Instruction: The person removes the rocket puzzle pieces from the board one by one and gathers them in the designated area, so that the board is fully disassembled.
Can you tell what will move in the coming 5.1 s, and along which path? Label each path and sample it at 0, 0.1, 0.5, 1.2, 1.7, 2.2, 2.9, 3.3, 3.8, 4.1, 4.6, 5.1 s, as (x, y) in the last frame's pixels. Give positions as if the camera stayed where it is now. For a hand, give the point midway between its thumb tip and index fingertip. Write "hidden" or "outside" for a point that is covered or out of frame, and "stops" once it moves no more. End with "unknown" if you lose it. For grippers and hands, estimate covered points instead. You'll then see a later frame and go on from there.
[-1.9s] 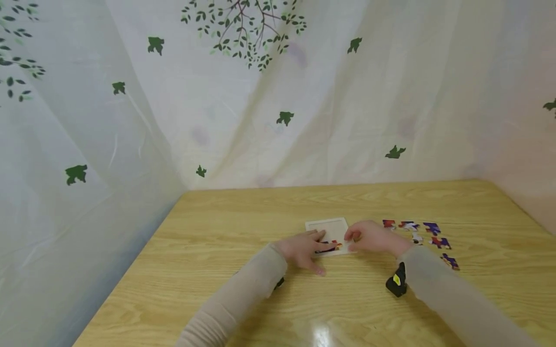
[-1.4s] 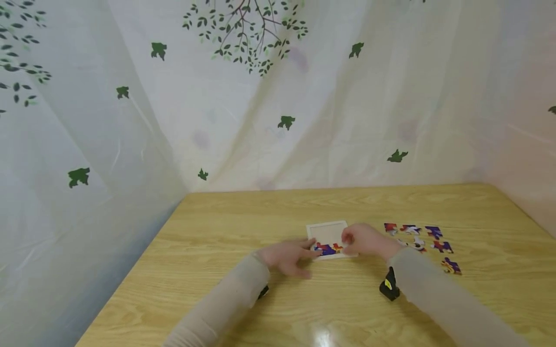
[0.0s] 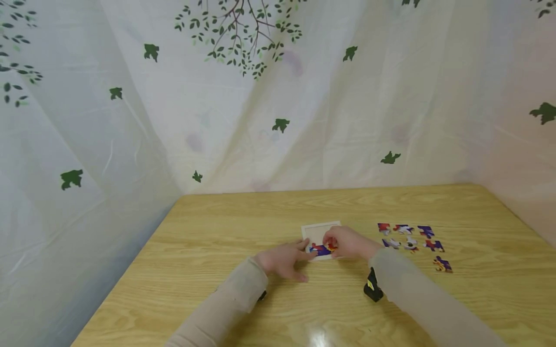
purple and orange puzzle piece: (328, 249) (327, 248) (328, 248) (329, 248) (327, 246) (328, 244) (337, 239) (355, 236) (382, 244) (401, 244) (415, 247) (417, 255)
right hand: (327, 251) (327, 251) (327, 251) (327, 250) (325, 250) (326, 249) (334, 241) (353, 239) (379, 247) (395, 247) (410, 252) (412, 260)

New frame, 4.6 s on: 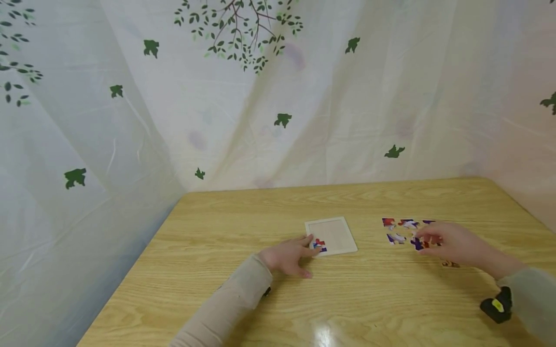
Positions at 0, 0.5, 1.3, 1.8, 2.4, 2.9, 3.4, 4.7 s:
purple and orange puzzle piece: (420, 243) (422, 251) (421, 257) stops
right hand: (415, 248) (417, 256) (417, 264) (417, 264) (416, 260) (408, 258) (381, 249) (321, 239)

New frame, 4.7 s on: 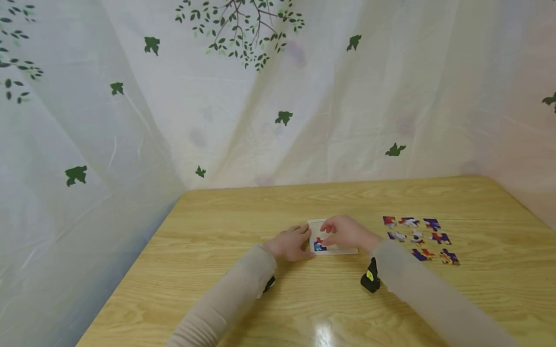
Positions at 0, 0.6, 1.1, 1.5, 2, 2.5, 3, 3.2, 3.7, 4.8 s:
blue and red puzzle piece: (320, 245) (319, 245) (318, 245) (318, 245) (320, 244) (323, 240) (347, 233) (354, 236) (378, 241) (396, 260)
right hand: (322, 238) (319, 245) (319, 245) (319, 245) (319, 242) (322, 236) (345, 230) (352, 232) (375, 237) (392, 257)

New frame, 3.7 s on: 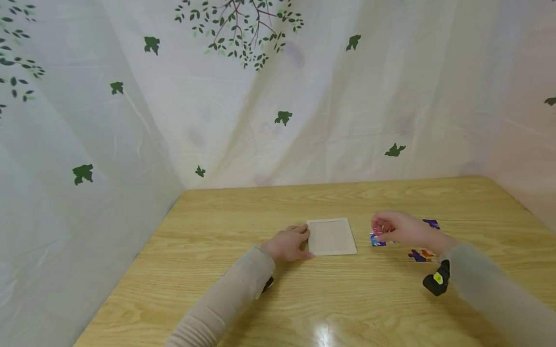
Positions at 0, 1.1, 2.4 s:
blue and red puzzle piece: (378, 239) (396, 258) (398, 259)
right hand: (375, 235) (392, 255) (394, 257)

